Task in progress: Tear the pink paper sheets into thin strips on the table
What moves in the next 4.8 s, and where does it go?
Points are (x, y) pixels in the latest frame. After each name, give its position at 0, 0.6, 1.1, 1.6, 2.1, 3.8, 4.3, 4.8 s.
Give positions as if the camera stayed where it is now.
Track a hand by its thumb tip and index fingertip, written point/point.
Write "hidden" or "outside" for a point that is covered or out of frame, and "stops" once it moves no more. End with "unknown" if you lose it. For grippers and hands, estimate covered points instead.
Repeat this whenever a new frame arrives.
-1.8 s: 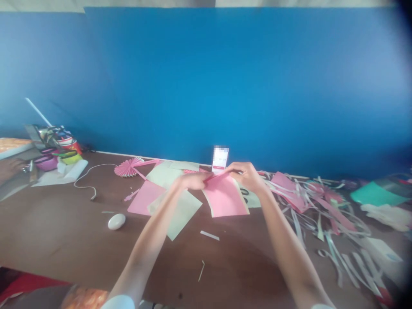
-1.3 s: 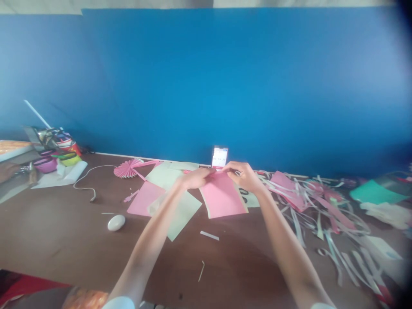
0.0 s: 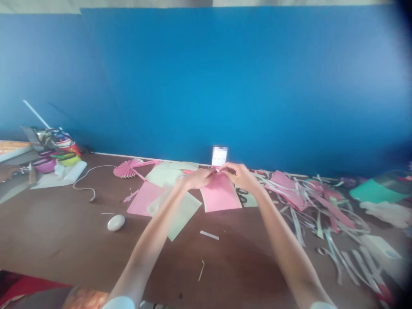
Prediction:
pink paper sheet with pale green backing: (220, 191) (217, 190) (216, 193) (214, 191) (214, 191) (210, 195) stops
left hand: (217, 175)/(219, 175) (217, 171)/(221, 174) (218, 172)/(221, 174) (217, 174)/(222, 175) (213, 172)/(214, 176) (216, 181)/(216, 182) unknown
right hand: (224, 171)/(219, 172) (223, 171)/(218, 169) (223, 173)/(219, 171) (224, 174)/(219, 176) (227, 171)/(224, 176) (219, 180)/(217, 182) stops

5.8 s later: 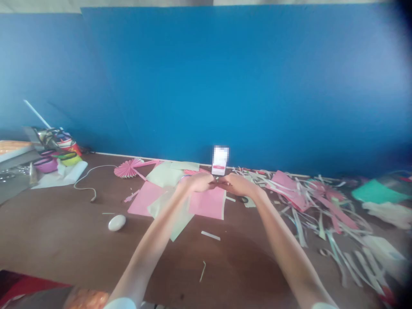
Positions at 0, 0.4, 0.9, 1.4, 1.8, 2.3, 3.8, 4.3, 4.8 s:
pink paper sheet with pale green backing: (208, 201) (210, 200) (212, 200) (217, 194) (217, 198) (221, 193) (226, 194) (227, 199) (219, 193)
left hand: (214, 185)/(213, 191) (216, 184)/(216, 187) (219, 181)/(211, 187) (217, 177)/(215, 182) (215, 181)/(213, 184) (212, 180)/(215, 180) (219, 186)/(222, 180) (225, 183)/(222, 183) (222, 186)/(216, 184)
right hand: (218, 185)/(219, 188) (220, 184)/(221, 187) (224, 180)/(226, 185) (230, 177)/(232, 182) (227, 179)/(228, 182) (228, 178)/(228, 182) (229, 177)/(226, 179) (228, 173)/(227, 175) (228, 177)/(223, 171)

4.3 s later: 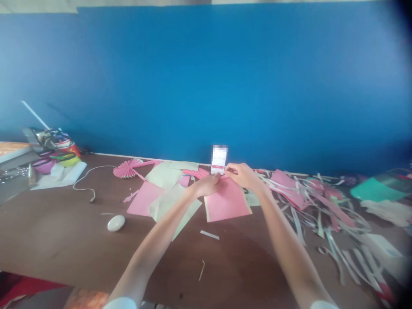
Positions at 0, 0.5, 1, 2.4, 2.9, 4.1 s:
pink paper sheet with pale green backing: (226, 198) (217, 193) (223, 192) (219, 190) (222, 193) (222, 193)
left hand: (224, 183)/(221, 182) (220, 185)/(215, 183) (221, 185)/(220, 179) (224, 174)/(224, 172) (223, 173)/(224, 174) (219, 177)/(221, 177)
right hand: (227, 172)/(226, 175) (226, 177)/(221, 171) (227, 173)/(222, 174) (227, 172)/(221, 164) (227, 170)/(222, 166) (227, 169)/(222, 169)

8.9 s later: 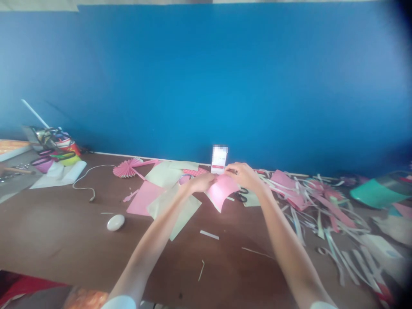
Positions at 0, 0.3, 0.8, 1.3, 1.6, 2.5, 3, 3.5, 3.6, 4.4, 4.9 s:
left hand: (217, 179)/(216, 183) (218, 180)/(216, 186) (216, 177)/(222, 178) (213, 180)/(215, 182) (215, 181)/(217, 182) (214, 182)/(222, 179) (217, 183)/(221, 182) (218, 184)/(217, 184) (220, 184)/(219, 185) (212, 185)/(219, 175) (216, 183)/(221, 177)
right hand: (227, 172)/(225, 174) (222, 175)/(223, 179) (225, 173)/(224, 176) (225, 174)/(225, 178) (222, 178)/(221, 180) (223, 178)/(220, 180) (222, 180)/(221, 181) (225, 178)/(224, 181) (222, 179)/(221, 182) (229, 175)/(225, 177) (232, 176)/(219, 176)

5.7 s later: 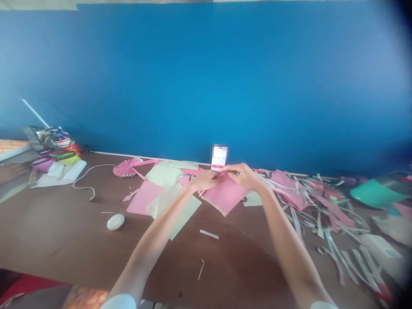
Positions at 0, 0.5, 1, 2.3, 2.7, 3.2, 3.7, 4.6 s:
left hand: (222, 178)/(220, 184) (215, 187)/(223, 181) unknown
right hand: (230, 173)/(218, 172) (231, 175)/(221, 176) (234, 174)/(222, 175) (227, 171)/(222, 174) (228, 169)/(224, 174) (225, 175)/(221, 178) (229, 173)/(225, 175) (224, 180)/(222, 182)

